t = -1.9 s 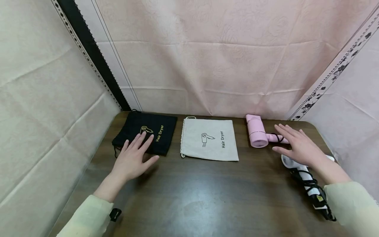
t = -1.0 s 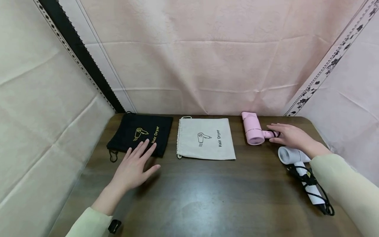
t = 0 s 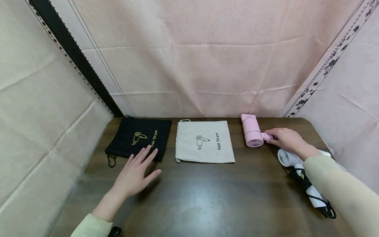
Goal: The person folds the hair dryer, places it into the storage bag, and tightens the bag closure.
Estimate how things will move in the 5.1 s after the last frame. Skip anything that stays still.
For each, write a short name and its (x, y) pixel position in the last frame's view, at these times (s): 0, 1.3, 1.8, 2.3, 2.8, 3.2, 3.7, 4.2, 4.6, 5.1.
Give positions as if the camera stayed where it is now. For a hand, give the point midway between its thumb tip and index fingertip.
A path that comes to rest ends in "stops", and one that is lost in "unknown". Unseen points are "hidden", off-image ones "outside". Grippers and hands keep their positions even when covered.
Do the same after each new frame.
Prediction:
pink folding hair dryer: (253, 133) (230, 149) (213, 170) (205, 187) (201, 196) stops
right hand: (265, 137) (243, 150) (227, 166) (218, 181) (215, 188) (214, 188) (227, 183) (237, 179) (240, 177) (241, 176)

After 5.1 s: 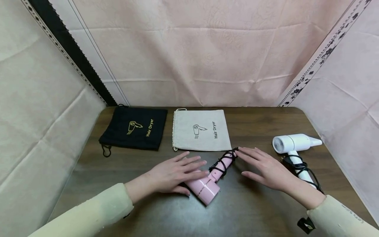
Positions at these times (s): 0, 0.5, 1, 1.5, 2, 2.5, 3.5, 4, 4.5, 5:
pink folding hair dryer: (201, 183) (202, 184) (204, 187) (205, 187) (203, 176) (202, 169) (205, 166) stops
left hand: (197, 184) (200, 185) (202, 186) (204, 187) (203, 176) (202, 167) (204, 165) (203, 164) stops
right hand: (238, 163) (236, 162) (234, 157) (232, 156) (230, 144) (224, 135) (220, 127) (217, 125) (218, 120) (214, 120)

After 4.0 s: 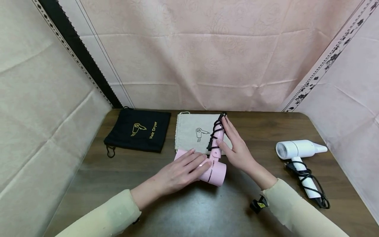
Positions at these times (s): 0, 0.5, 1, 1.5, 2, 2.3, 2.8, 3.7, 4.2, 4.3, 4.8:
right hand: (219, 129) (220, 124) (216, 124) (213, 122) (211, 121) (210, 120) (209, 120) (201, 128) (206, 128) (206, 129) (204, 131)

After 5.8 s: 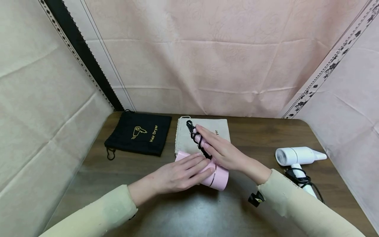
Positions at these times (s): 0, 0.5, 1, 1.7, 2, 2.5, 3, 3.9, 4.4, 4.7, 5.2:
pink folding hair dryer: (207, 170) (206, 171) (205, 176) (203, 183) (200, 189) (197, 194) (189, 192) (187, 191) (188, 188) (187, 186) (190, 183)
left hand: (205, 173) (204, 173) (202, 177) (200, 186) (198, 193) (195, 196) (185, 192) (187, 199) (188, 196) (188, 192) (191, 187)
right hand: (199, 136) (196, 141) (194, 148) (197, 156) (202, 160) (206, 165) (210, 165) (216, 165) stops

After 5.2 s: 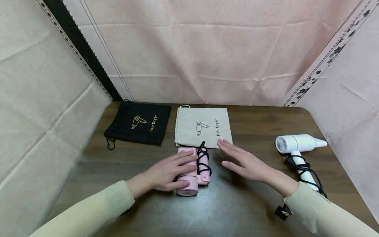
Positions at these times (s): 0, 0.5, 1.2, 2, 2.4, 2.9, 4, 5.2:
black drawstring bag: (139, 122) (139, 122) (139, 122) (139, 122) (139, 122) (138, 123) (144, 125) (147, 130)
left hand: (191, 175) (191, 171) (169, 156) (136, 139) (129, 139) (129, 139) (143, 145) (125, 142)
right hand: (219, 153) (218, 152) (219, 150) (221, 153) (220, 154) (220, 153) (217, 151) (211, 156)

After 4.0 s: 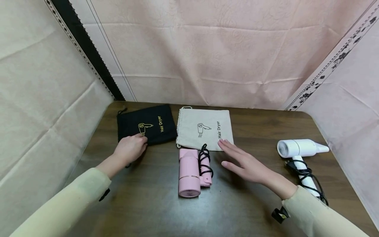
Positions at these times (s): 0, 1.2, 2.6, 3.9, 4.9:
black drawstring bag: (146, 126) (149, 131) (152, 134) (136, 137) (142, 139)
left hand: (144, 145) (126, 142) (132, 140) (135, 127) (154, 135)
right hand: (219, 153) (212, 158) (203, 161) (208, 158) (175, 185)

